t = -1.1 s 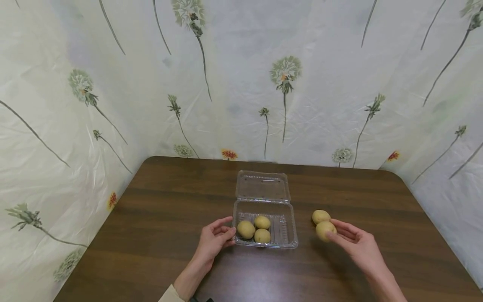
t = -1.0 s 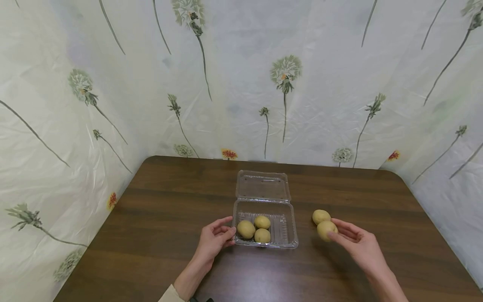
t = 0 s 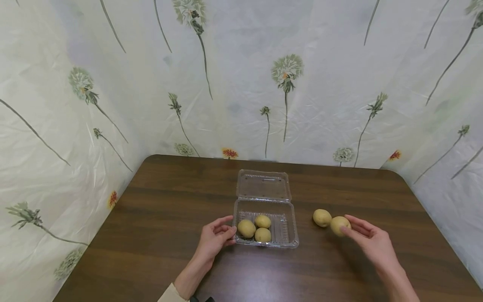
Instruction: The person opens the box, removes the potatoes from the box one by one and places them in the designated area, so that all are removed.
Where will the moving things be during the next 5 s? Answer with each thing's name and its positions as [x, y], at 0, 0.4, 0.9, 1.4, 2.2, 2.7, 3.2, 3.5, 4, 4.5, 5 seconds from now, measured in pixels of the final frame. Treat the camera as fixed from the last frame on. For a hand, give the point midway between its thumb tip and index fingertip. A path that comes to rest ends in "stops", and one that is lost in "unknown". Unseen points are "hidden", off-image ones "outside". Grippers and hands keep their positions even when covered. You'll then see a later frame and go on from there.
right hand: [350, 218] [353, 216] [353, 215] [351, 214] [349, 210] [349, 211] [352, 211] [352, 211] [353, 211] [361, 215] [360, 226]

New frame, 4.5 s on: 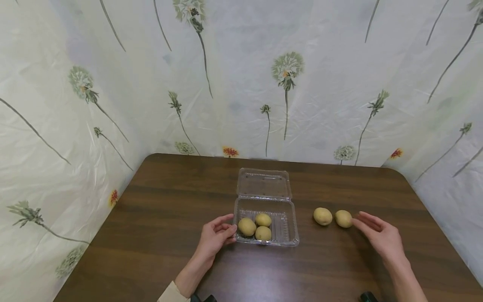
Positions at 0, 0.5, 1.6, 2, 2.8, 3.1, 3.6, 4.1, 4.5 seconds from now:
right hand: [361, 214] [361, 224] [340, 229] [330, 224] [310, 220] [304, 220] [289, 219] [281, 217] [275, 214]

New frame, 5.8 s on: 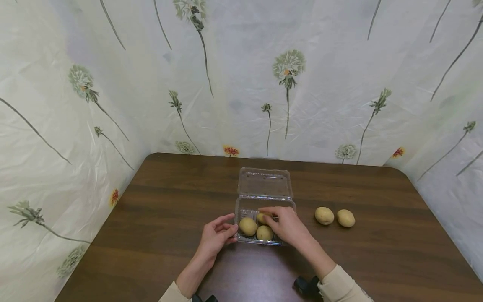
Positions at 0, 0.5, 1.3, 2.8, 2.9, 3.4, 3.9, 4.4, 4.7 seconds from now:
yellow potato: [263, 217] [265, 216] [265, 216] [271, 216] [272, 216] [276, 219] [279, 220] [282, 221] [284, 222]
right hand: [269, 211] [269, 211] [271, 211] [279, 210] [279, 211] [284, 213] [287, 214] [290, 215] [292, 216]

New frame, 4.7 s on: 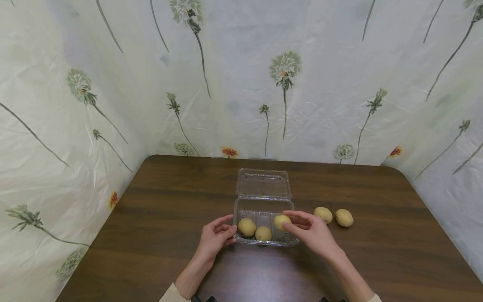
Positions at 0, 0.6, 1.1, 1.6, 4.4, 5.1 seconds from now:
yellow potato: [282, 222] [288, 223] [292, 223] [296, 223] [317, 233] [322, 234]
right hand: [290, 216] [296, 216] [300, 216] [304, 217] [325, 224] [329, 225]

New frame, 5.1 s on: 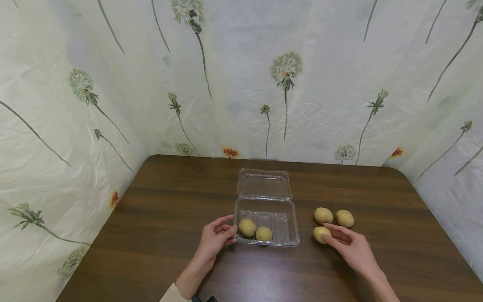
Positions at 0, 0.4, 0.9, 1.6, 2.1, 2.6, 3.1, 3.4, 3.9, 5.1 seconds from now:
right hand: [329, 226] [331, 225] [331, 225] [333, 223] [335, 223] [337, 222] [339, 224] [338, 224] [338, 224] [341, 241]

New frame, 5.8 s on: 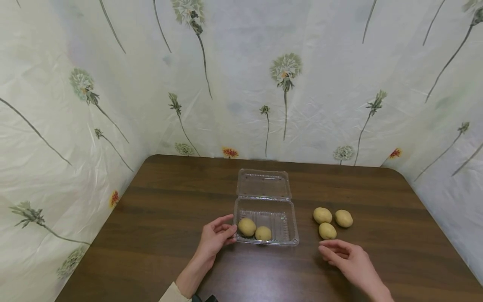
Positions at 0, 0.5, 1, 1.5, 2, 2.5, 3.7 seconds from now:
right hand: [326, 242] [316, 239] [310, 234] [302, 229] [297, 226] [287, 227] [273, 224]

